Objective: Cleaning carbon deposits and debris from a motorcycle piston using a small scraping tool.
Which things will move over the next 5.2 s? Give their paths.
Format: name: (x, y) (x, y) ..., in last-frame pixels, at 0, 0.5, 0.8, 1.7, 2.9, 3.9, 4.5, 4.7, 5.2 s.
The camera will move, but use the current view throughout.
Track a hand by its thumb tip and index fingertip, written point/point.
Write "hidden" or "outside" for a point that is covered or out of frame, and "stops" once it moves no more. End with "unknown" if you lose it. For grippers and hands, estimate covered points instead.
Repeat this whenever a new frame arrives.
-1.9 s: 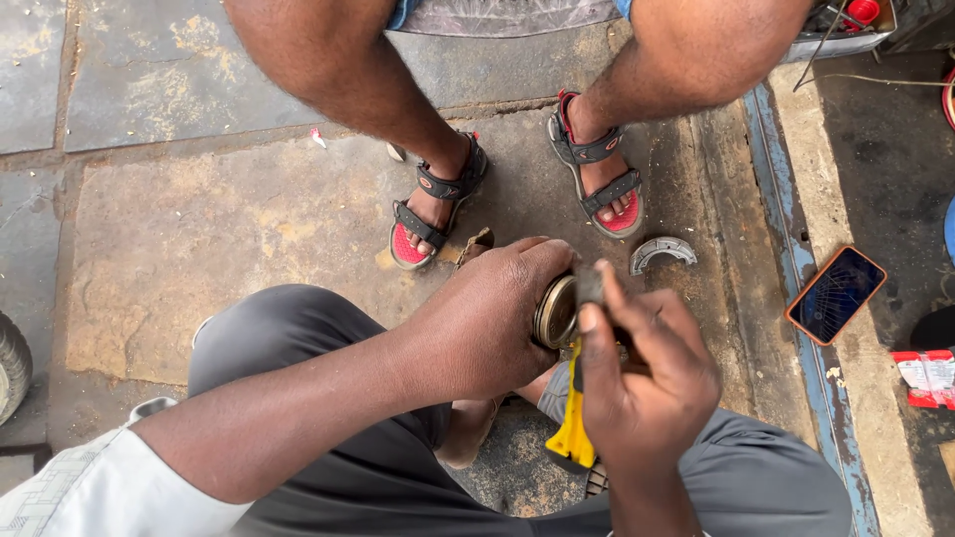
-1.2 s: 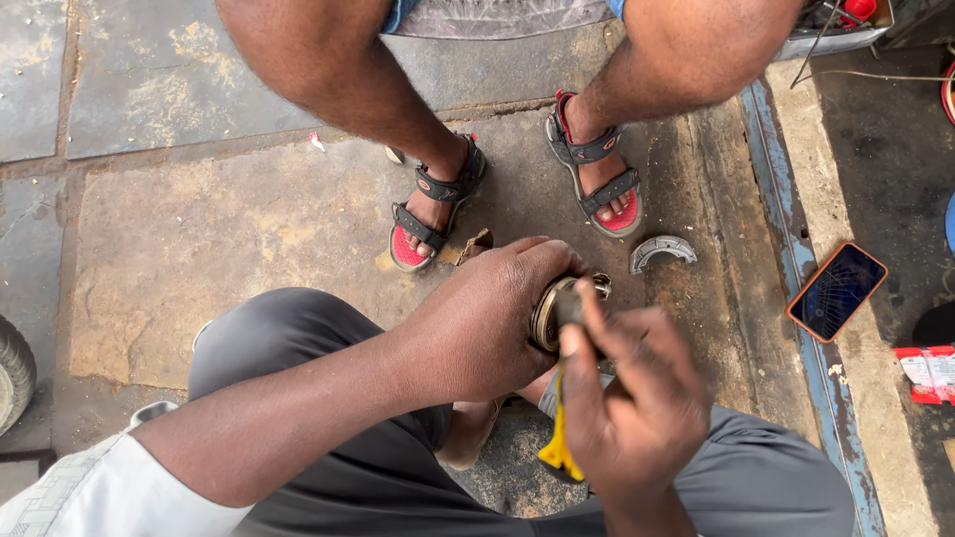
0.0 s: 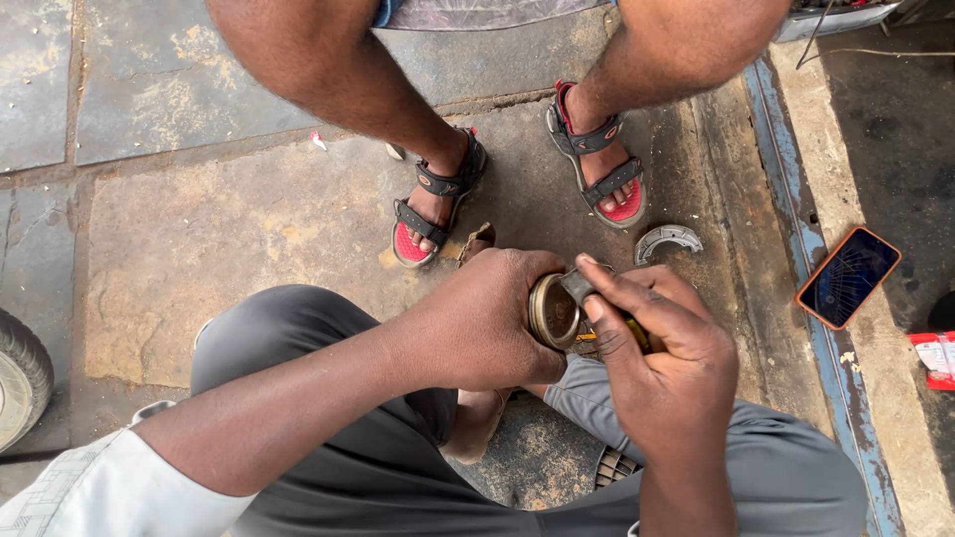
yellow-handled scraper knife: (609, 313) (627, 292) (609, 322) (587, 333) (597, 319) (593, 323) stops
left hand: (559, 362)/(557, 303) (554, 394)/(572, 330) (560, 359)/(563, 299) (563, 342)/(559, 284) (572, 330)/(570, 274) (558, 329)/(564, 271) (561, 332)/(555, 281) (562, 328)/(565, 270) (557, 327)/(549, 280)
right hand: (587, 303)/(593, 259) (617, 290)/(637, 240) (583, 300)/(593, 270) (565, 312)/(577, 289) (581, 305)/(590, 288) (574, 308)/(583, 289) stops

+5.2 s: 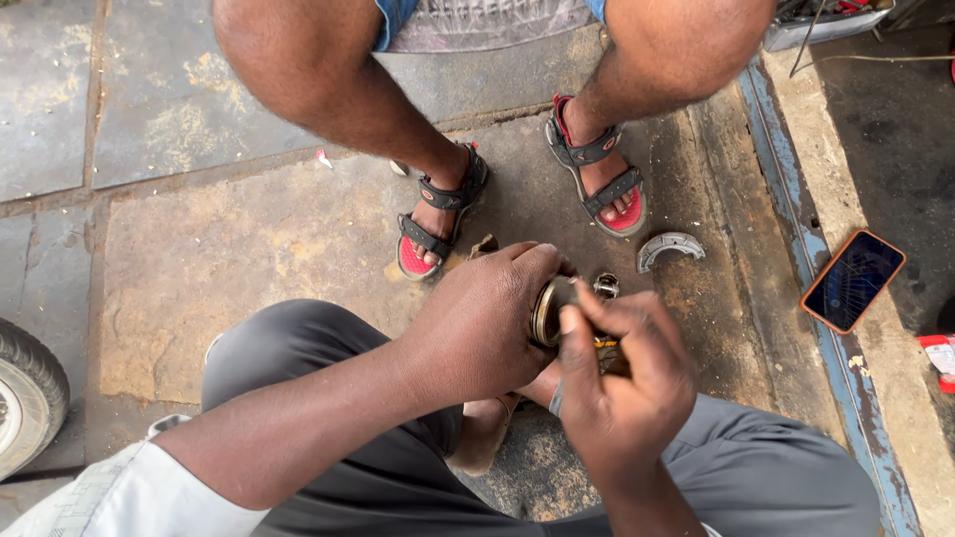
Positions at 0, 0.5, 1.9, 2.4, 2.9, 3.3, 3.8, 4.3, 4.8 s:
yellow-handled scraper knife: (586, 328) (587, 320) (583, 332) (569, 341) (572, 347) (575, 355) (567, 365) (563, 369) (560, 371)
left hand: (556, 334)/(547, 288) (555, 333)/(542, 290) (564, 338)/(563, 280) (565, 339)/(569, 277) (557, 336)/(541, 293) (558, 341)/(566, 282) stops

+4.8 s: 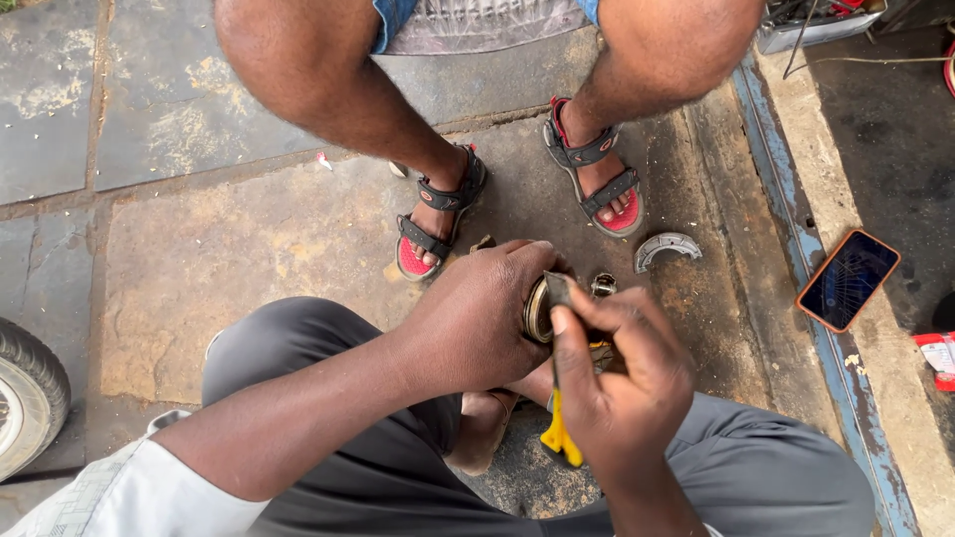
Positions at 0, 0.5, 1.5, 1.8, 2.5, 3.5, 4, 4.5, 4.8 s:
yellow-handled scraper knife: (558, 367) (557, 364) (573, 346) (572, 355) (570, 362) (560, 364) (565, 373) (569, 363) (563, 374)
right hand: (562, 312)/(569, 295) (557, 314)/(569, 296) (577, 299)/(587, 299) (571, 302)/(582, 285) (572, 302)/(582, 287) (562, 311)/(573, 295) (565, 312)/(580, 294) (570, 311)/(582, 294) (564, 317)/(572, 300)

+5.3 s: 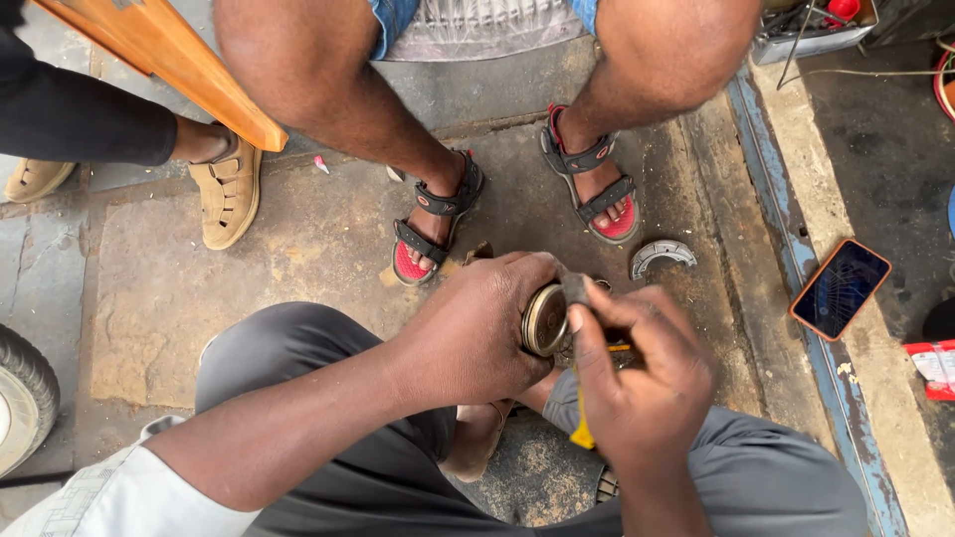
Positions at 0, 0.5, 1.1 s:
left hand: (551, 353)/(543, 304) (549, 344)/(560, 294) (569, 349)/(575, 282)
right hand: (578, 312)/(588, 290) (583, 303)/(591, 279) (589, 332)/(607, 313)

